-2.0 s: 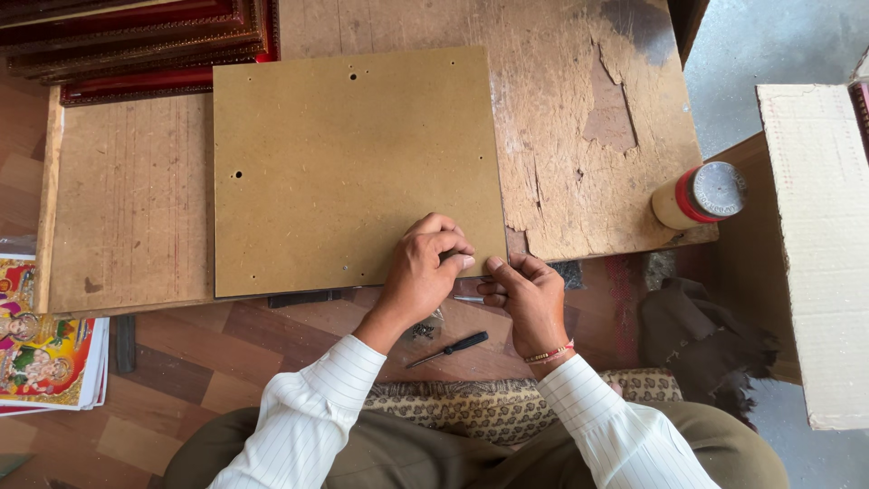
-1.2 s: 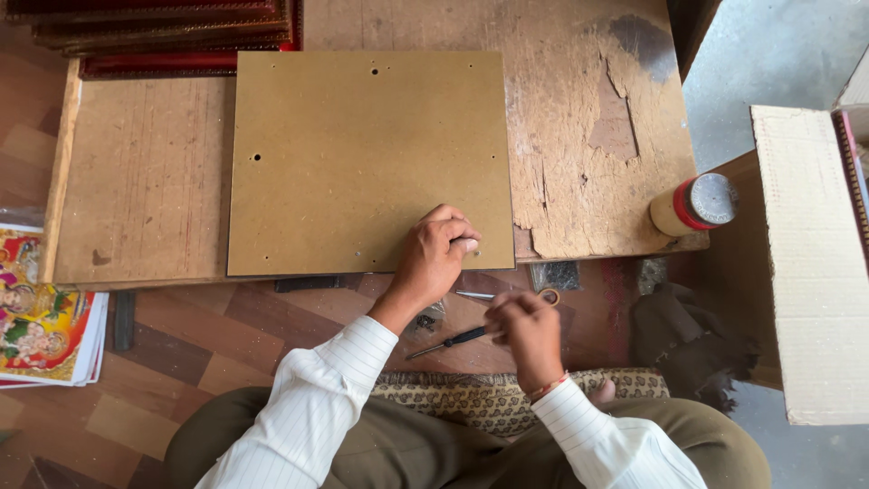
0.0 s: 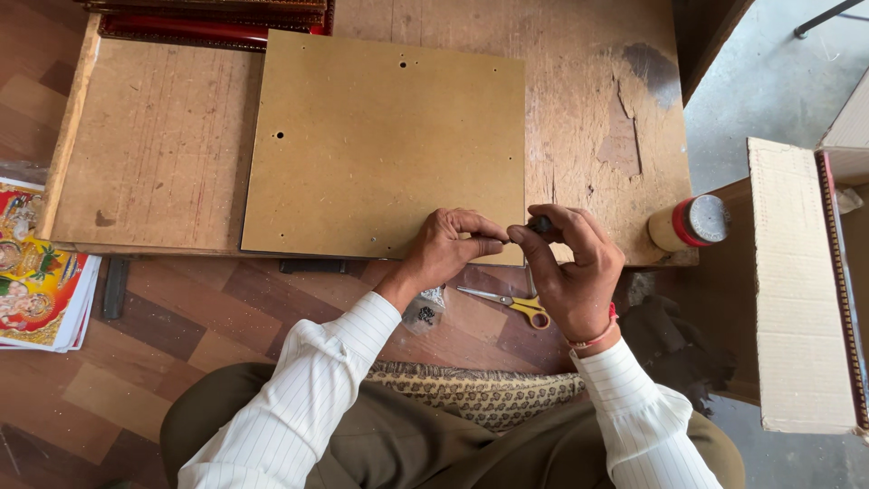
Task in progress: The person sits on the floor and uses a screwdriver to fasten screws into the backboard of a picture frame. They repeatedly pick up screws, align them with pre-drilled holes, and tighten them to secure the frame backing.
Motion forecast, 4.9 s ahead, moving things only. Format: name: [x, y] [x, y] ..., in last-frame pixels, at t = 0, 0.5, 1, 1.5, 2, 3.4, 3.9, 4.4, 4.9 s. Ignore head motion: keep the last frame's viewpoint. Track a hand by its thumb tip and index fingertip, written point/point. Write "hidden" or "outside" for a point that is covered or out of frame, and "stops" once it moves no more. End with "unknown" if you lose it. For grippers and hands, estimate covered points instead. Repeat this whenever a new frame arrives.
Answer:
black-handled screwdriver: [530, 228] [509, 221] [506, 232] [507, 232] [508, 227] [508, 232] [501, 226] stops
right hand: [517, 231]/[535, 208] [510, 226]/[522, 190] [508, 233]/[519, 202] [510, 233]/[521, 207] [514, 230]/[525, 197] [508, 230]/[520, 205] [507, 230]/[515, 200] [500, 236]/[521, 210] [511, 233]/[511, 198]

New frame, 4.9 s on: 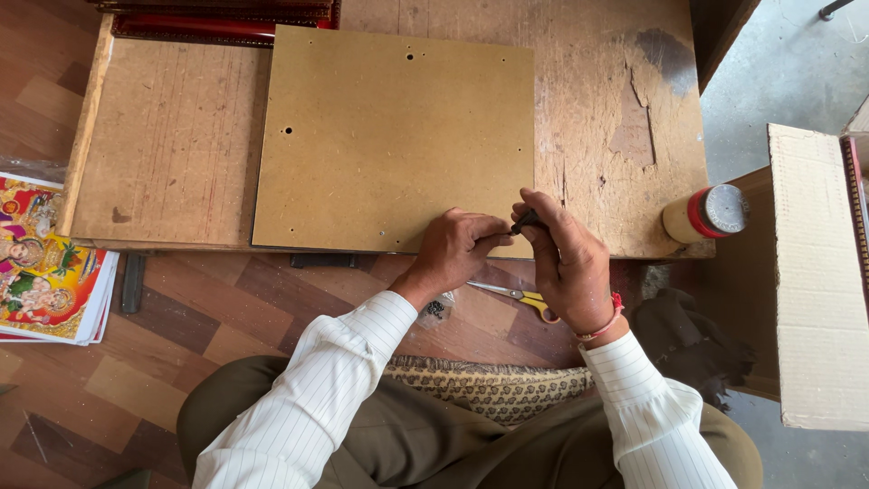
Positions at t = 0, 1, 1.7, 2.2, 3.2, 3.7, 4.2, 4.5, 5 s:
picture frame with brown backboard: [398, 140] [393, 143] [381, 151] stops
black-handled screwdriver: [521, 224] [534, 243] [501, 248] [514, 262] [508, 253] [520, 250] stops
left hand: [512, 239]/[508, 233] [487, 241]/[496, 231] [469, 236]/[483, 243] [479, 246]/[486, 248] [480, 246]/[489, 247] [476, 239]/[488, 248] stops
right hand: [530, 226]/[530, 191] [544, 242]/[555, 233] [532, 262]/[498, 243] [514, 274]/[519, 266] [532, 277]/[512, 255] [519, 255]/[523, 254] [524, 251]/[531, 255] [524, 254]/[529, 242] [524, 249]/[527, 250]

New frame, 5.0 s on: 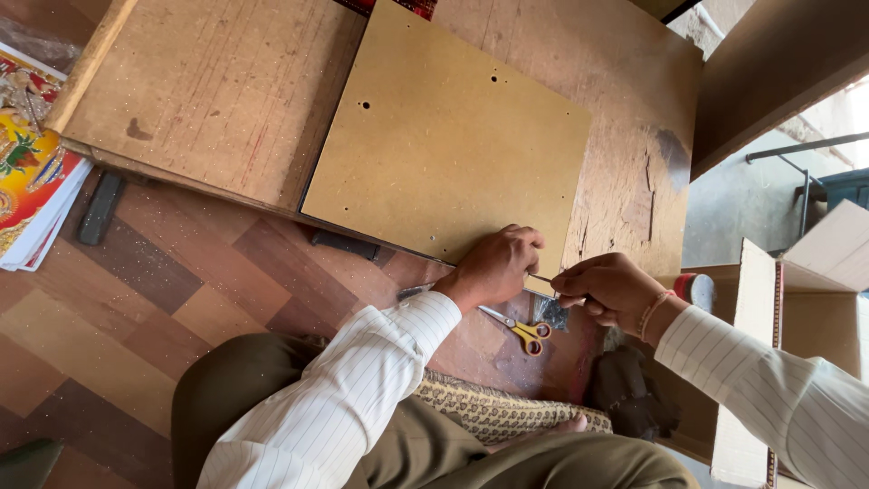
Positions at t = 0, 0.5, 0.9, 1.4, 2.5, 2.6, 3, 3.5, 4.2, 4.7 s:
picture frame with brown backboard: [452, 153] [452, 154] [453, 155] [455, 154] [458, 152] [459, 151] [484, 155] [532, 174] [549, 161] [545, 162]
black-handled screwdriver: [558, 284] [558, 282] [561, 278] [560, 281] [579, 277] [610, 264] [580, 282] [646, 263] [456, 343] [451, 324]
left hand: [520, 263]/[527, 273] [513, 267]/[528, 276] [521, 267]/[528, 277] [519, 265]/[527, 276] [522, 259]/[534, 270] [527, 259]/[540, 263] [372, 136]/[352, 115] [434, 230]/[408, 194] [468, 261]/[463, 263] [473, 261]/[468, 260]
right hand: [558, 284]/[558, 285] [563, 289]/[558, 282] [559, 287]/[569, 282] [563, 284]/[560, 287] [579, 290]/[580, 272] [586, 275]/[592, 269] [564, 282]/[556, 283] [629, 257]/[639, 246] [463, 340]/[457, 333] [449, 328]/[451, 325]

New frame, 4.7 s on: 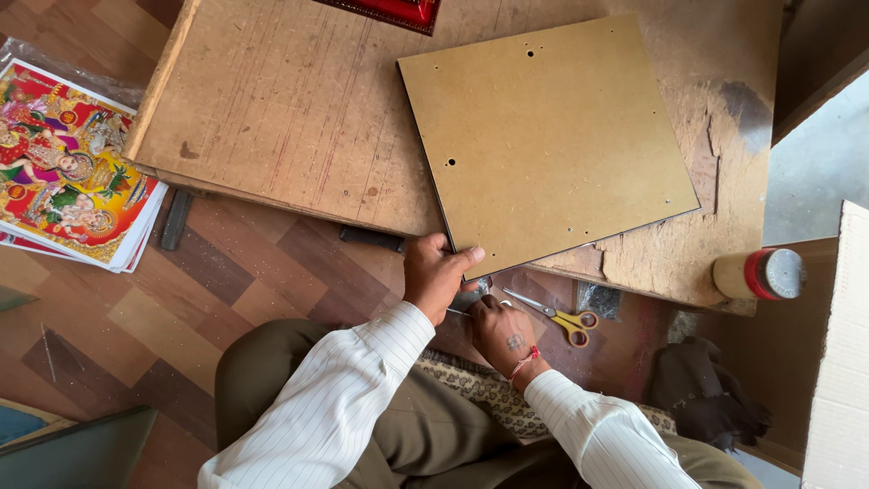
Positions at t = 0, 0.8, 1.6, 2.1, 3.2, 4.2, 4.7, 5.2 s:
picture frame with brown backboard: [547, 141] [548, 141] [543, 142] [524, 144] [533, 136] [566, 142] stops
black-handled screwdriver: [475, 315] [475, 311] [477, 309] [499, 300] [542, 259] [531, 270] stops
left hand: [479, 249]/[475, 250] [480, 251]/[475, 250] [480, 252]/[474, 249] [472, 253]/[466, 245] [501, 272]/[507, 268] [487, 248]/[487, 248] [490, 249]/[490, 248] [495, 244]/[493, 243]
right hand: [474, 319]/[476, 316] [475, 320]/[479, 314] [482, 318]/[477, 309] [478, 308]/[481, 302] [526, 276]/[525, 276] [522, 274]/[527, 250] stops

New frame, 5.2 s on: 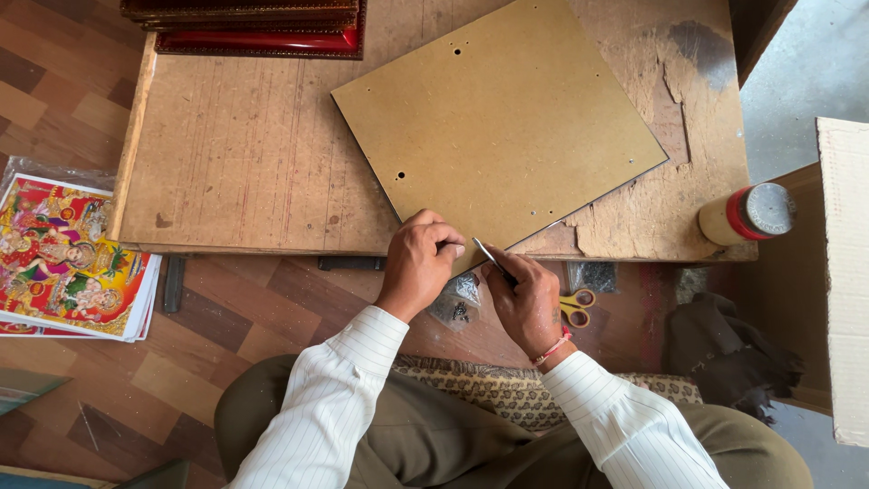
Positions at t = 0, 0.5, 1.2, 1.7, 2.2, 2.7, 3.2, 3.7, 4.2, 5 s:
black-handled screwdriver: [496, 262] [498, 255] [509, 234] [486, 236] [482, 238] [485, 235] [477, 235] [484, 234] [479, 233] [469, 233]
left hand: [460, 246]/[458, 246] [460, 248]/[458, 246] [478, 251]/[486, 239] [481, 250]/[481, 237] [481, 251]/[478, 238] [477, 250]/[477, 238] stops
right hand: [487, 268]/[488, 245] [485, 272]/[493, 249] [503, 246]/[501, 216] [494, 234]/[497, 200] [488, 239]/[491, 206] [484, 237]/[497, 214] [483, 235]/[478, 207] [480, 236]/[490, 213] [479, 232]/[483, 209] [478, 238]/[476, 211]

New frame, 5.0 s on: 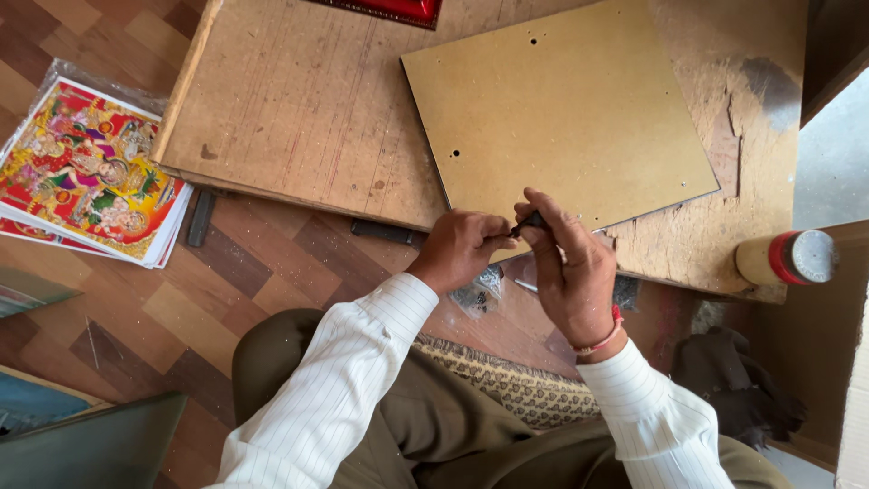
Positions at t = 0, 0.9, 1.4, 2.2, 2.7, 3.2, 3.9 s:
black-handled screwdriver: [524, 224] [526, 221] [531, 224] [525, 227] [524, 227] [529, 229] [546, 267]
left hand: [516, 244]/[509, 235] [516, 241]/[511, 232] [513, 240]/[514, 232] [519, 247]/[508, 237] [514, 238]/[514, 229] [513, 241]/[513, 233] [443, 72]/[421, 28]
right hand: [532, 231]/[536, 203] [529, 228]/[538, 194] [524, 224]/[540, 205] [530, 225]/[531, 212] [525, 229]/[528, 197] [528, 228]/[532, 214] [529, 266]/[530, 255]

